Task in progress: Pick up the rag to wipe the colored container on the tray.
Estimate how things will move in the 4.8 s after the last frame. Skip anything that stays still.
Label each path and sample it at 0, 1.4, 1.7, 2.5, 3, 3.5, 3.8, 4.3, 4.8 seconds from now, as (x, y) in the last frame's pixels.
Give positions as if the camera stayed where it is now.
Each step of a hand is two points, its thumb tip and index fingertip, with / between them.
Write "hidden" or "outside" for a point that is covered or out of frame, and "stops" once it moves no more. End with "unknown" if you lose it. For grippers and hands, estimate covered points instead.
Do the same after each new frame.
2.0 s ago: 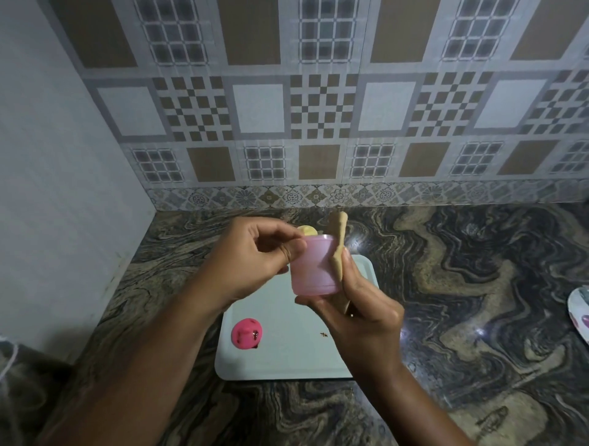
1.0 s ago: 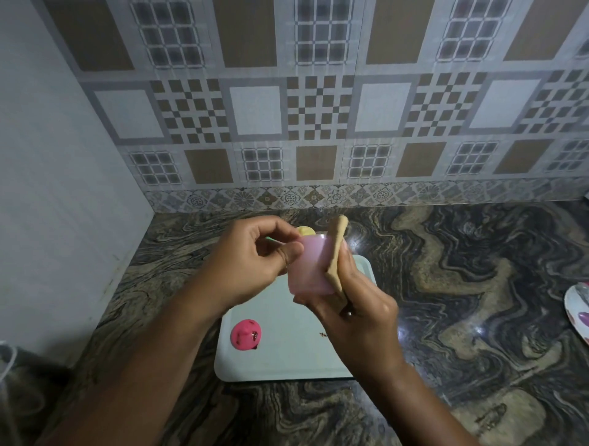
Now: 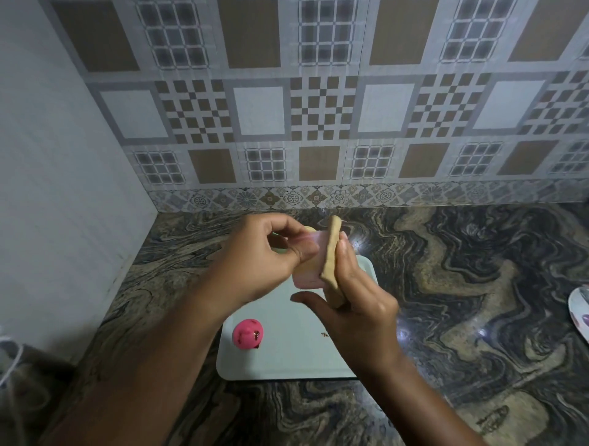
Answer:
translucent pink container: (311, 260) (317, 261) (321, 253) (328, 252) (325, 248) (321, 248) (312, 251) (305, 249) (296, 257)
tan rag: (331, 260) (340, 265) (347, 260) (361, 258) (359, 254) (349, 256) (326, 247) (322, 262) (335, 267)
left hand: (317, 245)/(313, 242) (320, 237)/(318, 229) (308, 237)/(311, 225) (312, 232)/(319, 229) (296, 215)/(312, 214) (308, 226)/(314, 221) (306, 229)/(308, 228) (292, 237)/(295, 230) (289, 256)/(292, 251)
right hand: (302, 287)/(339, 243) (310, 285)/(345, 248) (314, 277)/(346, 247) (330, 277)/(346, 248) (328, 272)/(346, 243) (323, 273)/(349, 237) (296, 282)/(326, 233) (324, 287)/(323, 261) (340, 265)/(337, 247)

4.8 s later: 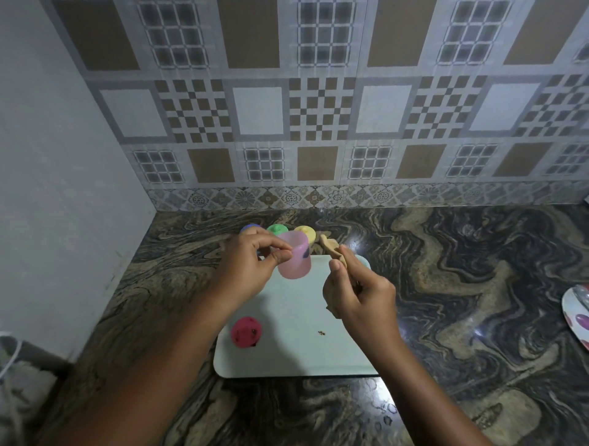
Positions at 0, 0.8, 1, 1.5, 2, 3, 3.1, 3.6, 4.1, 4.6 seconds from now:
translucent pink container: (294, 255) (332, 238) stops
bright pink lid with knob: (246, 332) (246, 332) (246, 332) (246, 332) (246, 332) (247, 331) (250, 324) (268, 285) (269, 270) (292, 264)
tan rag: (332, 264) (348, 223) (348, 226) (349, 230) (322, 255) (272, 321) (275, 319) (283, 311) (287, 287) (304, 292)
left hand: (287, 253)/(290, 248) (328, 244)/(329, 252) (329, 240)/(329, 246) (333, 241)/(334, 241) (283, 254)/(282, 244) (241, 326)/(242, 324) (244, 321)/(245, 319) (255, 288)/(263, 281) (262, 272)/(277, 263) (267, 246)/(295, 252)
right hand: (336, 262)/(334, 245) (348, 226)/(348, 220) (350, 228)/(350, 223) (351, 232)/(349, 226) (323, 245)/(319, 240) (274, 319)/(266, 310) (278, 317)/(268, 308) (292, 285)/(276, 301) (284, 281)/(276, 265) (313, 261)/(294, 257)

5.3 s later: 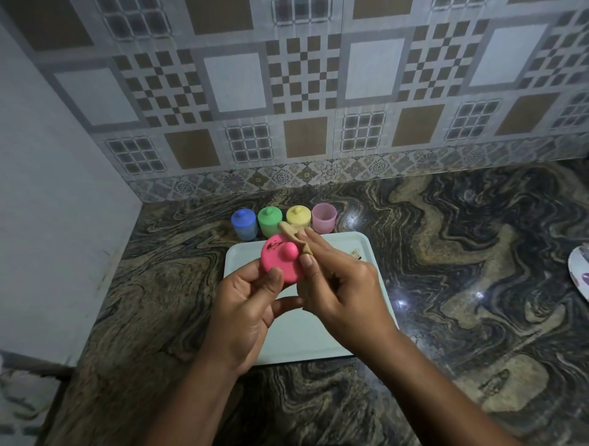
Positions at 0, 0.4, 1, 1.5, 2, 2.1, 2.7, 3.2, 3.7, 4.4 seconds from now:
tan rag: (302, 255) (303, 275) (301, 286) (303, 285) (305, 253) (308, 250) (306, 253) (301, 293) (301, 295) (304, 253)
left hand: (282, 262)/(295, 249) (266, 255)/(291, 254) (256, 246)/(287, 243) (270, 244)/(291, 240) (268, 249)/(297, 241) (287, 259)/(301, 246) (276, 260)/(295, 253) (271, 258)/(297, 258) (257, 250)/(294, 261) (277, 262)/(296, 248)
right hand: (305, 259)/(295, 230) (307, 255)/(293, 240) (302, 261)/(292, 235) (303, 263)/(295, 239) (304, 262)/(300, 240) (309, 256)/(303, 236) (308, 264)/(303, 240) stops

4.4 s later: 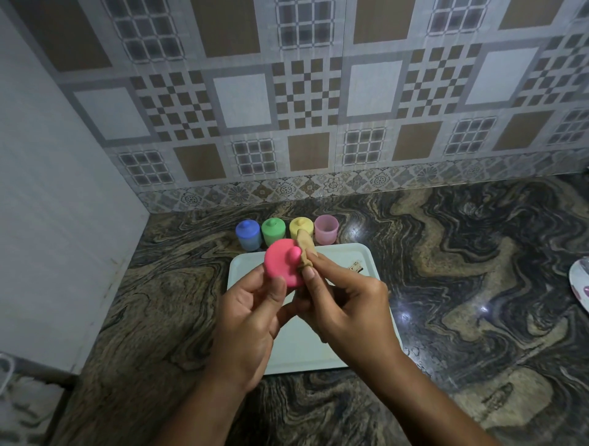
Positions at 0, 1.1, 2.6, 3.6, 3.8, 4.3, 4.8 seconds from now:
bright pink lid with knob: (285, 263) (286, 270) (291, 277) (313, 232) (322, 221) (326, 222) (327, 223)
tan rag: (306, 262) (303, 265) (313, 304) (335, 227) (343, 216) (354, 216) (357, 214)
left hand: (281, 270)/(299, 257) (270, 267)/(291, 264) (282, 276)/(284, 262) (310, 228)/(309, 223) (320, 216)/(317, 213) (328, 215)/(324, 213) (326, 219)/(321, 216)
right hand: (307, 272)/(302, 250) (305, 275)/(296, 257) (316, 263)/(296, 257) (333, 236)/(330, 228) (344, 223)/(339, 224) (352, 224)/(352, 219) (357, 222)/(356, 215)

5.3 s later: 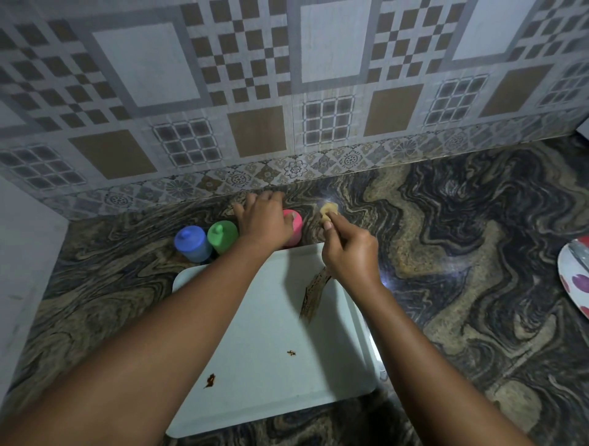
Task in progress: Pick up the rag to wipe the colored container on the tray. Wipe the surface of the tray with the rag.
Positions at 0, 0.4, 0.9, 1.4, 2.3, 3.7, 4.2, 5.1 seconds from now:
tan rag: (329, 214) (314, 276) (271, 336) (240, 363) (250, 353) (264, 386) (272, 401) (268, 320)
left hand: (291, 212)/(281, 195) (287, 252)/(286, 235) (238, 322)/(232, 323) (216, 354)/(229, 321) (196, 333)/(210, 306) (216, 393)/(245, 339) (237, 397)/(237, 372) (249, 299)/(246, 296)
right hand: (328, 224)/(326, 212) (323, 242)/(318, 249) (287, 291)/(281, 297) (238, 380)/(229, 333) (293, 325)/(268, 318) (280, 324)/(265, 321) (289, 387)/(293, 380) (282, 288)/(287, 279)

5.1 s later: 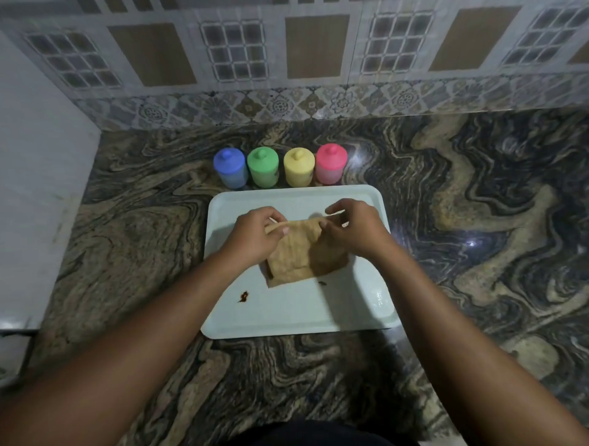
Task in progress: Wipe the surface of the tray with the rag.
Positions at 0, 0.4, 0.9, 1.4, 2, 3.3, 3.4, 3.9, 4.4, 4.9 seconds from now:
tan rag: (304, 250) (297, 235) (296, 233) (259, 299) (309, 244) (338, 271) (362, 238) (340, 257) (267, 297) (273, 296)
left hand: (287, 227)/(285, 225) (262, 213)/(262, 200) (207, 260)/(194, 234) (209, 264)/(197, 235) (207, 268)/(194, 235) (207, 268)/(194, 236) (208, 268)/(196, 237) (209, 265)/(198, 237) stops
right hand: (322, 221)/(327, 214) (312, 214)/(326, 195) (274, 227)/(301, 204) (238, 311)/(239, 283) (289, 244)/(299, 220) (321, 274)/(334, 245) (346, 232)/(369, 216) (323, 256)/(337, 234) (251, 312)/(249, 279) (249, 310)/(264, 262)

